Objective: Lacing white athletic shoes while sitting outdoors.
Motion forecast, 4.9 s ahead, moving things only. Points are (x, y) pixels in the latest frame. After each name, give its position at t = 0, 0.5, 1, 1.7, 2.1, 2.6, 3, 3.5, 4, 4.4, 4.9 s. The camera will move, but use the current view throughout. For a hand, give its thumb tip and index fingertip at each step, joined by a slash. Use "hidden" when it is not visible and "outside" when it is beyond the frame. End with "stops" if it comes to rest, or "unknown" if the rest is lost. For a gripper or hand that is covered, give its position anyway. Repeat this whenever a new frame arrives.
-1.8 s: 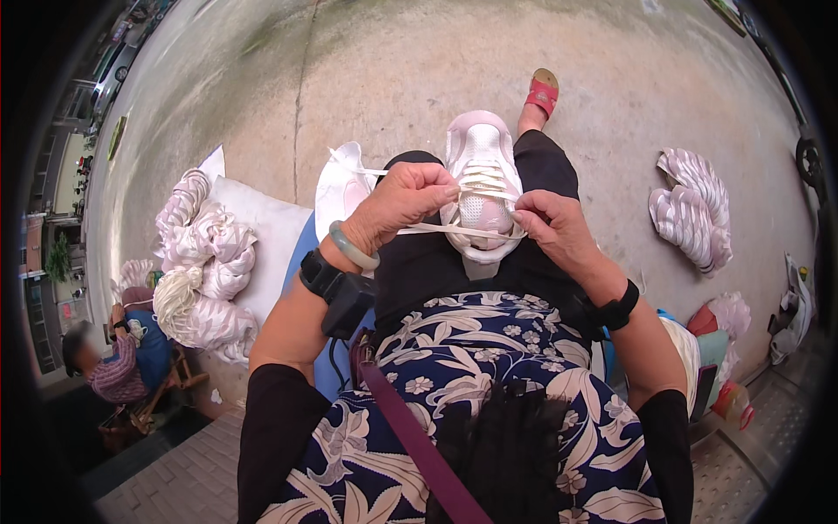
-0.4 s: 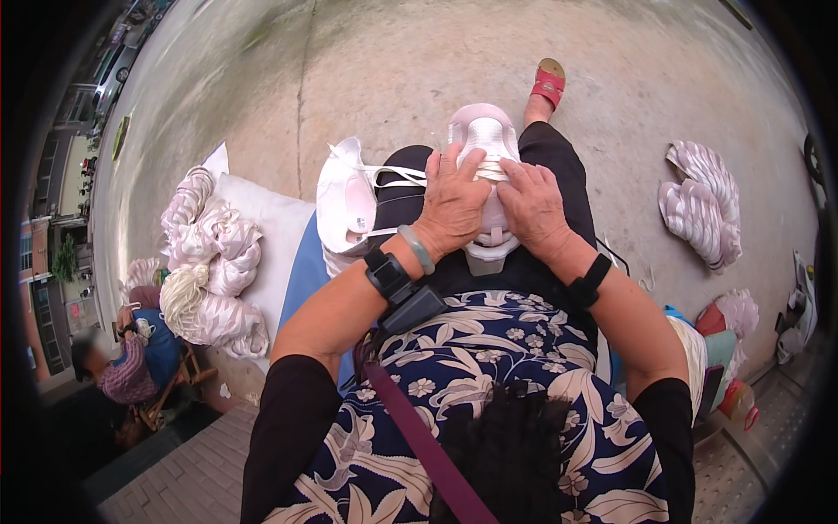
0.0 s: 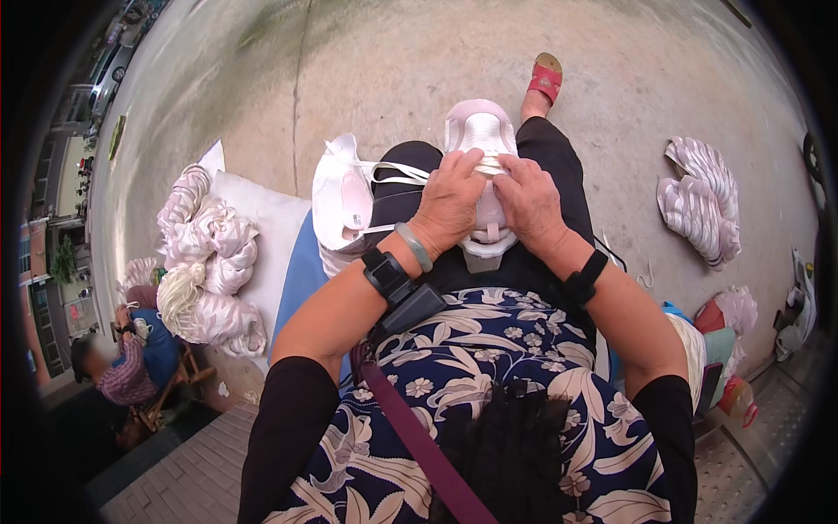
white flat shoelace: (488, 164) (488, 164) (492, 167) (497, 184) (491, 180) (489, 173) (471, 173) (497, 164) (498, 180) (497, 172) (485, 170)
left hand: (477, 193)/(480, 185) (478, 191)/(480, 182) (481, 192)/(479, 183) (477, 202)/(469, 185) (454, 178)/(451, 161) (467, 181)/(467, 174) (459, 199)/(470, 194) (431, 179)/(440, 176) (466, 192)/(465, 175) (469, 208)/(473, 188) (468, 204)/(481, 188)
right hand: (504, 194)/(501, 185) (504, 188)/(499, 176) (529, 183)/(533, 170) (693, 222)/(694, 224) (612, 198)/(612, 185) (508, 160)/(501, 154) (466, 170)/(475, 195) (531, 117)/(512, 131) unknown

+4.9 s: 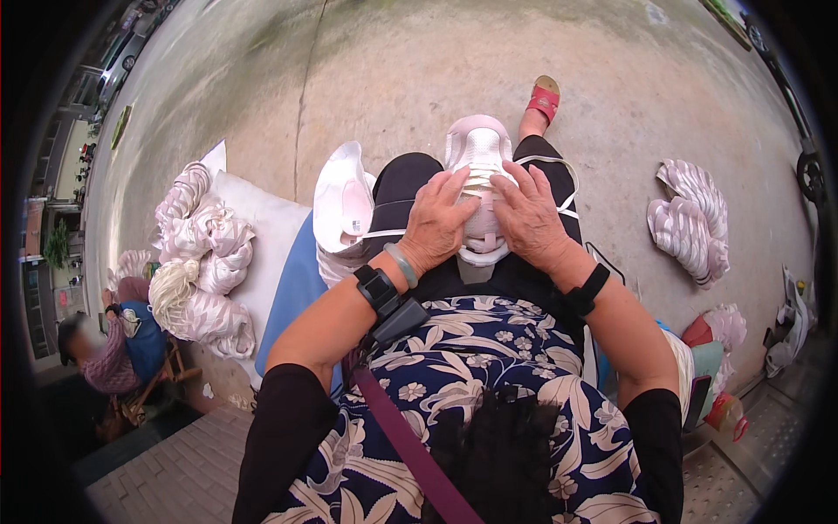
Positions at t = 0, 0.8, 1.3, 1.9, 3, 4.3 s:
left hand: (463, 214)/(476, 198) (465, 211)/(477, 198) (463, 212)/(475, 200) (461, 207)/(474, 194) (453, 193)/(448, 189) (336, 205)/(334, 208)
right hand: (506, 219)/(503, 208) (503, 212)/(505, 199) (502, 212)/(502, 201) (505, 207)/(503, 197) (501, 206)/(498, 200) (532, 194)/(538, 195)

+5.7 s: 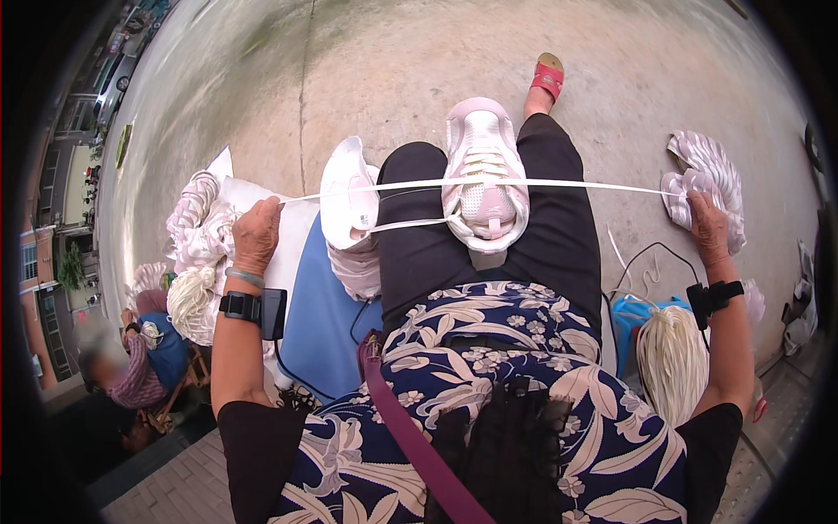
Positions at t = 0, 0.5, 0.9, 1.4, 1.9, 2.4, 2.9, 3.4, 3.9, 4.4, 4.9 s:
white flat shoelace: (484, 178) (484, 176) (484, 172) (487, 174) (489, 174) (487, 171) (484, 171) (486, 164) (485, 162) (482, 166) (481, 154)
left hand: (278, 206)/(276, 200) (401, 207)/(402, 224) (454, 159)/(454, 175) (434, 170)/(439, 180) (440, 178)/(444, 185) (443, 178)/(445, 183) (449, 172)/(452, 175) (453, 174)/(453, 177) (461, 178)/(453, 185) (434, 160)/(434, 172) (421, 149)/(421, 149)
right hand: (692, 202)/(690, 192) (577, 219)/(572, 229) (522, 171)/(518, 181) (532, 172)/(529, 179) (534, 172)/(528, 178) (516, 179)/(522, 185) (489, 203)/(488, 209) (474, 192)/(468, 197) (472, 190)/(466, 194) (474, 190)/(470, 199) (466, 175)/(466, 185)

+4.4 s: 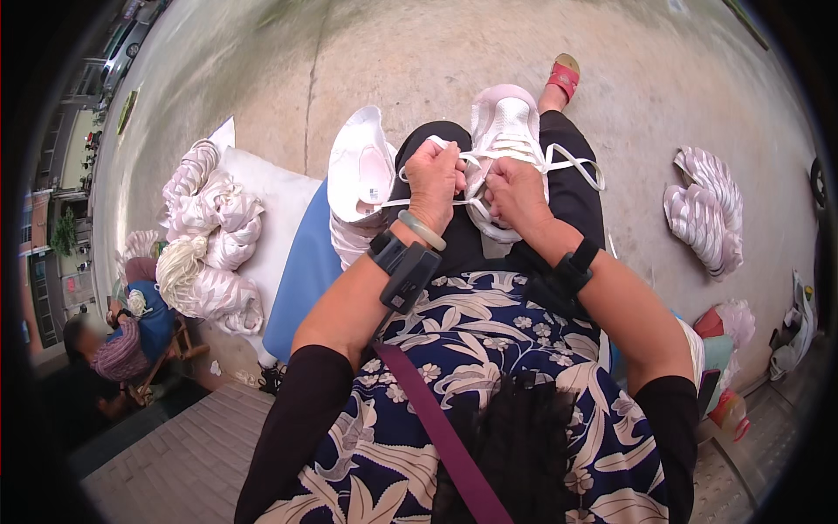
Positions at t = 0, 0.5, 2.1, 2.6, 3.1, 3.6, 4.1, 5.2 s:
white flat shoelace: (505, 152) (505, 141) (496, 164) (506, 162) (504, 148) (507, 146) (497, 166) (504, 170)
left hand: (458, 141)/(458, 152) (446, 127)/(446, 128) (434, 126)/(441, 130) (474, 158)/(472, 161) (513, 177)/(516, 172) (518, 171)/(521, 169) (362, 211)/(363, 210) (442, 199)/(459, 171)
right hand: (494, 176)/(489, 184) (487, 160)/(485, 170) (585, 240)/(591, 248) (658, 290)/(660, 298) (538, 189)/(546, 160) (531, 187)/(536, 168) (538, 189)/(545, 156) (542, 213)/(549, 192)

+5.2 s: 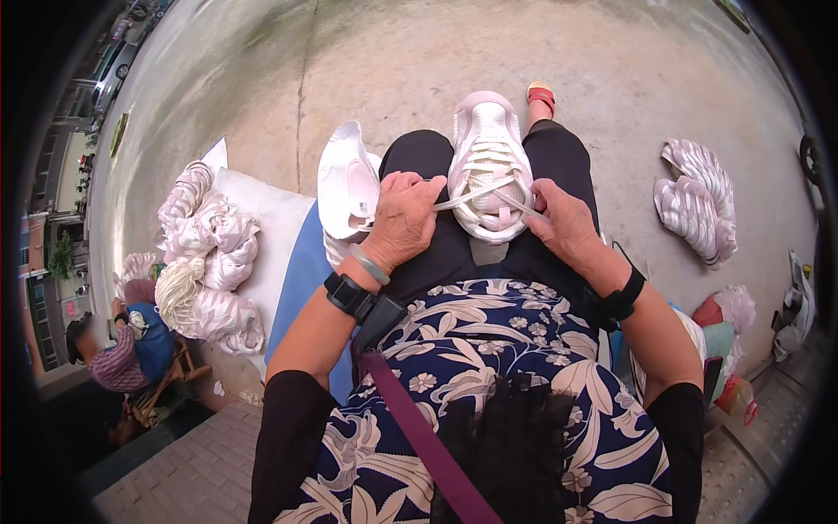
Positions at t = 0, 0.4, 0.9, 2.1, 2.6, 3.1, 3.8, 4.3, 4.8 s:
white flat shoelace: (490, 177) (498, 174) (495, 173) (496, 178) (499, 172) (501, 172) (500, 169) (504, 161) (501, 162)
left hand: (431, 209)/(445, 181) (437, 199)/(447, 193) (427, 188)/(427, 180) (420, 202)/(421, 222) (453, 150)/(455, 167) (451, 175)/(452, 181) (457, 175)/(460, 181) (463, 173)/(457, 179) (462, 175)/(461, 171)
right hand: (529, 215)/(535, 195) (583, 200)/(585, 205) (572, 206)/(574, 205) (587, 201)/(585, 220) (543, 168)/(541, 170) (544, 178)/(544, 175) (539, 183)/(547, 185) (489, 203)/(484, 206) (488, 193)/(481, 201)

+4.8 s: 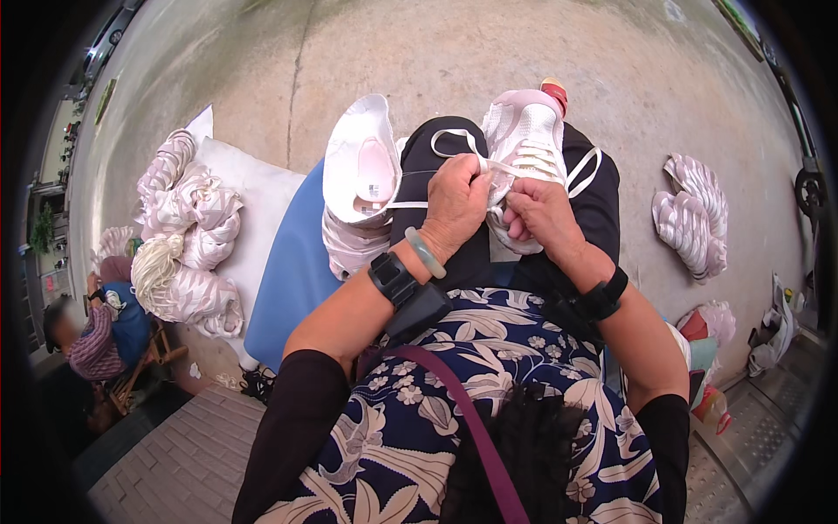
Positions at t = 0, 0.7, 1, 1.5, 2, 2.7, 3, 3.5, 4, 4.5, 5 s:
white flat shoelace: (529, 165) (532, 165) (530, 178) (535, 179) (530, 166) (525, 181) (522, 182) (521, 180) (522, 180) (517, 173) (509, 166)
white shoe upper with pink lining: (361, 160) (361, 160) (361, 160) (361, 160) (361, 160) (361, 160) (361, 160) (354, 159) (365, 157) (406, 155) (402, 141)
left hand: (486, 173)/(484, 169) (496, 184)/(495, 179) (496, 165)/(498, 170) (510, 188)/(506, 175) (535, 209)/(542, 203) (435, 263)/(429, 271) (388, 192)/(389, 193) (328, 185)/(315, 188) (334, 169)/(326, 171) (307, 148)/(301, 172) (346, 152)/(367, 177)
right hand: (511, 196)/(502, 204) (507, 198)/(501, 206) (543, 230)/(539, 239) (590, 245)/(590, 254) (557, 185)/(558, 199) (568, 191)/(559, 196) (572, 194)/(561, 189) (580, 181)/(565, 196) (555, 212)/(561, 196) (546, 190)/(553, 180) (535, 176)/(552, 174)

